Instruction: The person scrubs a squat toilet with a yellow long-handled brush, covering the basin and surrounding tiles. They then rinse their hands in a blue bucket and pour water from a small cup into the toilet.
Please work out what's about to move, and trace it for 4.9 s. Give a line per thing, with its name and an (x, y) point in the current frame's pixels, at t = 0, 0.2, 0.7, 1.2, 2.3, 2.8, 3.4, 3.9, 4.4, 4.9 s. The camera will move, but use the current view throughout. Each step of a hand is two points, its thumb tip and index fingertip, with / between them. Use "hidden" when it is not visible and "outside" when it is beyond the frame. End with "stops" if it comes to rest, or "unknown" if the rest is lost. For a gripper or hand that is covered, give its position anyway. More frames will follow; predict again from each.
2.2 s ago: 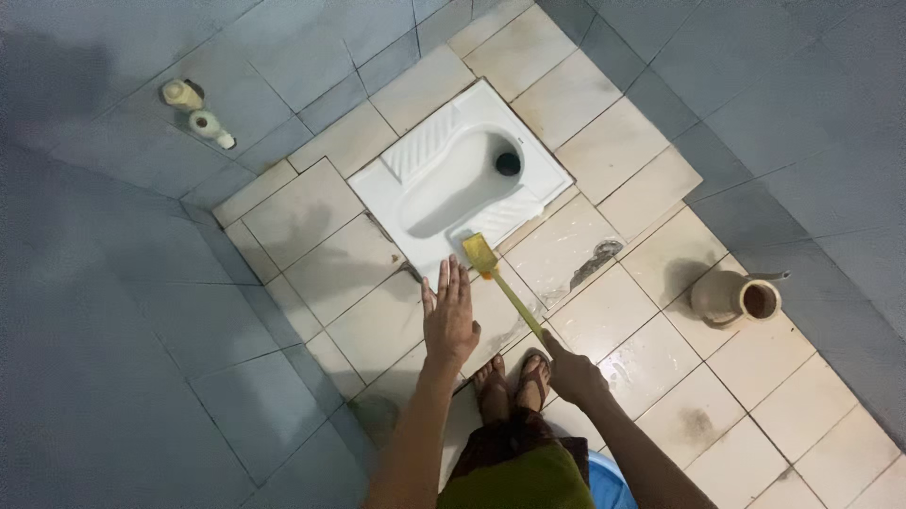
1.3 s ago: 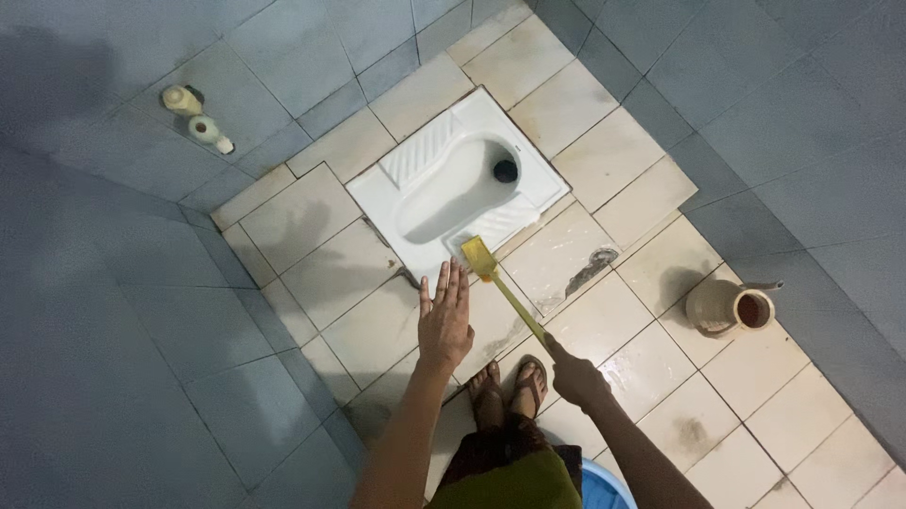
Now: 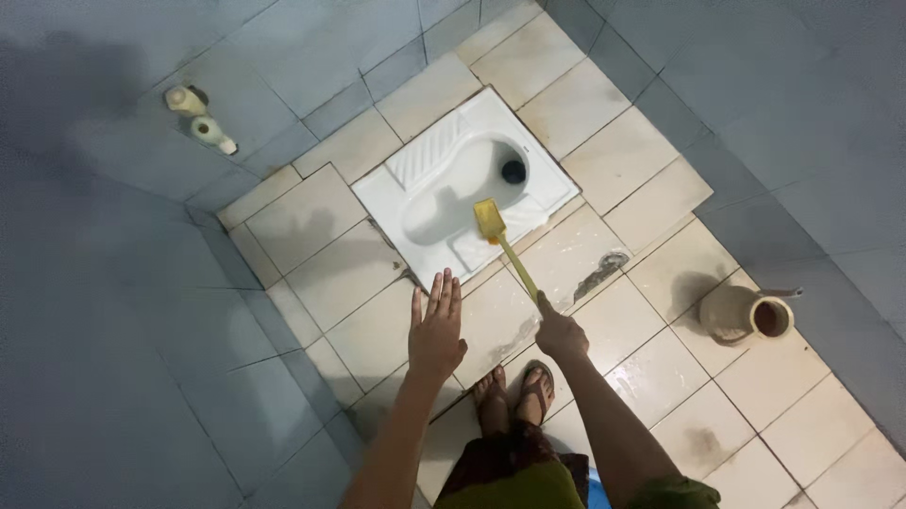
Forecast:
yellow long-handled brush: (515, 262) (518, 278) (518, 277) (503, 291) (502, 302) (501, 316) (437, 318) (479, 327) (504, 304) (511, 311)
left hand: (461, 342)/(453, 282) (459, 337)/(453, 279) (479, 334)/(454, 277) (457, 339)/(452, 281) (464, 349)/(454, 285) (474, 367)/(428, 307) (447, 336)/(466, 349) (465, 325)/(493, 344) (510, 301)/(520, 325) (486, 310)/(503, 317)
right hand: (543, 325)/(543, 290) (544, 350)/(543, 311) (536, 347)/(541, 308) (522, 369)/(534, 333) (530, 380)/(533, 336) (508, 357)/(511, 354) (460, 350)/(457, 372) (509, 344)/(478, 373) (519, 340)/(488, 355) (515, 340)/(503, 336)

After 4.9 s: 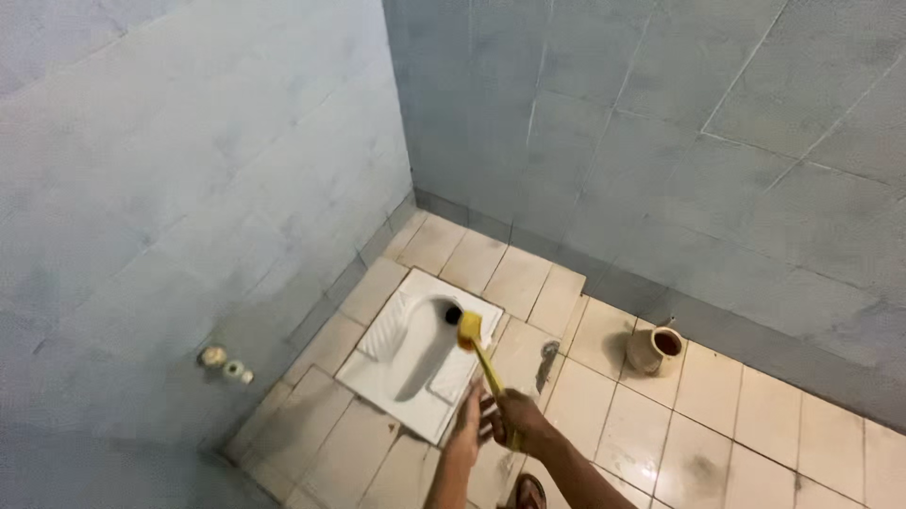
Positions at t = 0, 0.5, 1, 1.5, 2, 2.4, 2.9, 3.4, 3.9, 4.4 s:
yellow long-handled brush: (488, 372) (512, 379) (502, 356) (492, 395) (511, 352) (501, 385) (484, 435) (479, 410) (502, 371) (487, 411)
left hand: (473, 380)/(486, 391) (490, 421)/(465, 388) (473, 403)/(450, 373) (473, 407)/(456, 372) (469, 415)/(457, 380) (470, 414)/(458, 379) (473, 418)/(459, 380) (469, 416)/(460, 382) (469, 410)/(462, 375) (457, 424)/(457, 391)
right hand: (499, 389)/(491, 394) (517, 404)/(518, 397) (516, 392)/(517, 389) (508, 434)/(508, 440) (519, 379)/(518, 377) (512, 429)/(514, 422) (497, 493)/(500, 491) (476, 451)/(481, 448) (508, 403)/(512, 399) (492, 452)/(496, 449)

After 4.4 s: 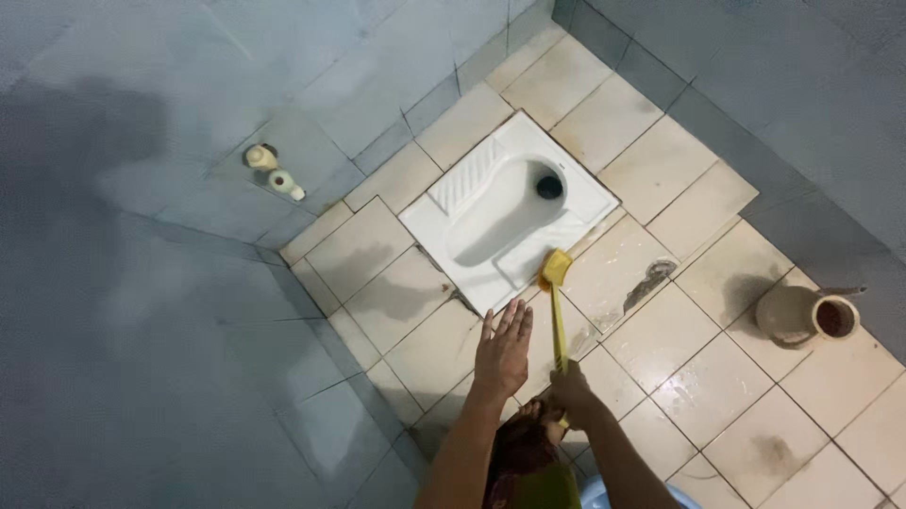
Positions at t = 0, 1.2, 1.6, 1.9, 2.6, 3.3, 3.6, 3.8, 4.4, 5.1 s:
yellow long-handled brush: (558, 325) (556, 341) (554, 310) (569, 340) (530, 327) (548, 338) (511, 308) (520, 317) (590, 323) (589, 330)
left hand: (517, 347)/(527, 309) (504, 392)/(493, 349) (510, 396)/(496, 349) (512, 396)/(496, 349) (509, 411)/(495, 360) (518, 388)/(505, 342) (509, 402)/(493, 349) (515, 401)/(495, 347) (520, 399)/(500, 346) (521, 395)/(506, 342)
right hand: (549, 372)/(555, 369) (591, 409)/(596, 371) (606, 362)/(596, 331) (625, 391)/(616, 365) (578, 373)/(571, 346) (601, 385)/(589, 354) (559, 347)/(547, 325) (570, 361)/(564, 342) (661, 373)/(646, 348) (655, 385)/(640, 359)

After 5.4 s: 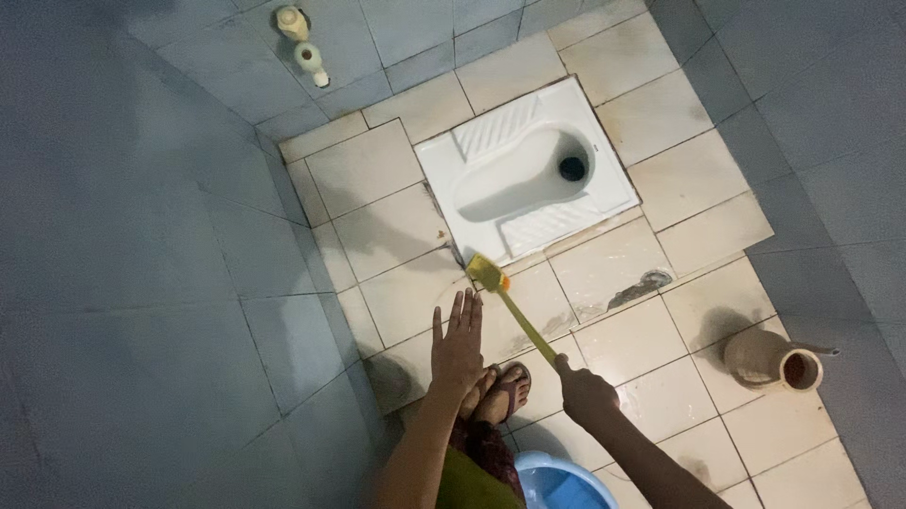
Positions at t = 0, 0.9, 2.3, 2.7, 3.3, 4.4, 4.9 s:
yellow long-handled brush: (524, 322) (521, 290) (487, 285) (483, 254) (465, 191) (498, 166) (503, 150)
left hand: (480, 366)/(473, 303) (464, 336)/(470, 287) (455, 326)/(459, 277) (442, 311)/(447, 257) (454, 240)/(443, 191) (482, 176)/(461, 128) (478, 177)/(455, 130)
right hand: (575, 388)/(567, 358) (544, 358)/(548, 334) (521, 349)/(519, 330) (515, 315)/(512, 295) (497, 242)/(494, 225) (536, 221)/(533, 206) (546, 207)/(544, 190)

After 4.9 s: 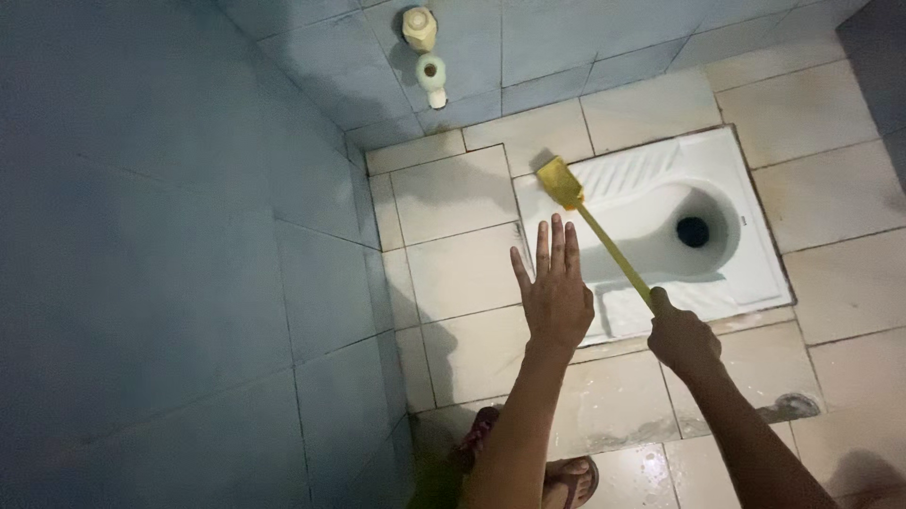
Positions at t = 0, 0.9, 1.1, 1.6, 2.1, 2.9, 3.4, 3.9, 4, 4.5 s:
yellow long-handled brush: (606, 240) (540, 228) (541, 235) (569, 258) (577, 258) (576, 261) (586, 263) (592, 279) (589, 261) (581, 305)
left hand: (579, 288)/(565, 226) (572, 294)/(565, 231) (576, 292)/(569, 227) (566, 295)/(560, 235) (555, 302)/(553, 242) (540, 311)/(546, 254) (538, 313)/(540, 258) (550, 306)/(557, 259) (547, 324)/(551, 268) (544, 321)/(548, 267)
right hand: (648, 326)/(647, 303) (564, 332)/(585, 306) (572, 339)/(586, 317) (608, 333)/(605, 303) (601, 337)/(606, 310) (596, 337)/(603, 307) (615, 343)/(619, 308) (637, 362)/(635, 331) (616, 329)/(616, 303) (634, 398)/(630, 366)

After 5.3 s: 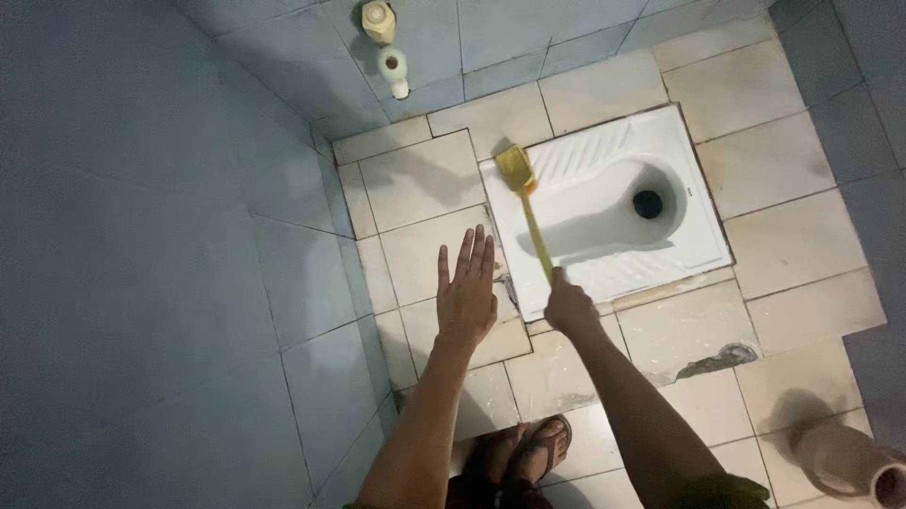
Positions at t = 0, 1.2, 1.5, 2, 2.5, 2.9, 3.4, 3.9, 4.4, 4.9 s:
yellow long-handled brush: (535, 230) (583, 243) (568, 225) (559, 194) (552, 187) (498, 208) (488, 217) (541, 184) (459, 167) (504, 132)
left hand: (487, 296)/(486, 238) (499, 293)/(509, 243) (508, 283)/(516, 228) (502, 263)/(511, 203) (468, 240)/(478, 182) (429, 224)/(437, 167) (427, 217)/(431, 163) (430, 227)/(431, 169) (422, 226)/(422, 167) (403, 218)/(399, 160)
right hand: (556, 298)/(559, 269) (600, 308)/(609, 296) (594, 296)/(595, 268) (588, 247)/(580, 221) (586, 250)/(581, 225) (528, 273)/(526, 245) (516, 279)/(515, 244) (557, 234)/(564, 210) (515, 215)/(485, 190) (607, 146)/(556, 133)

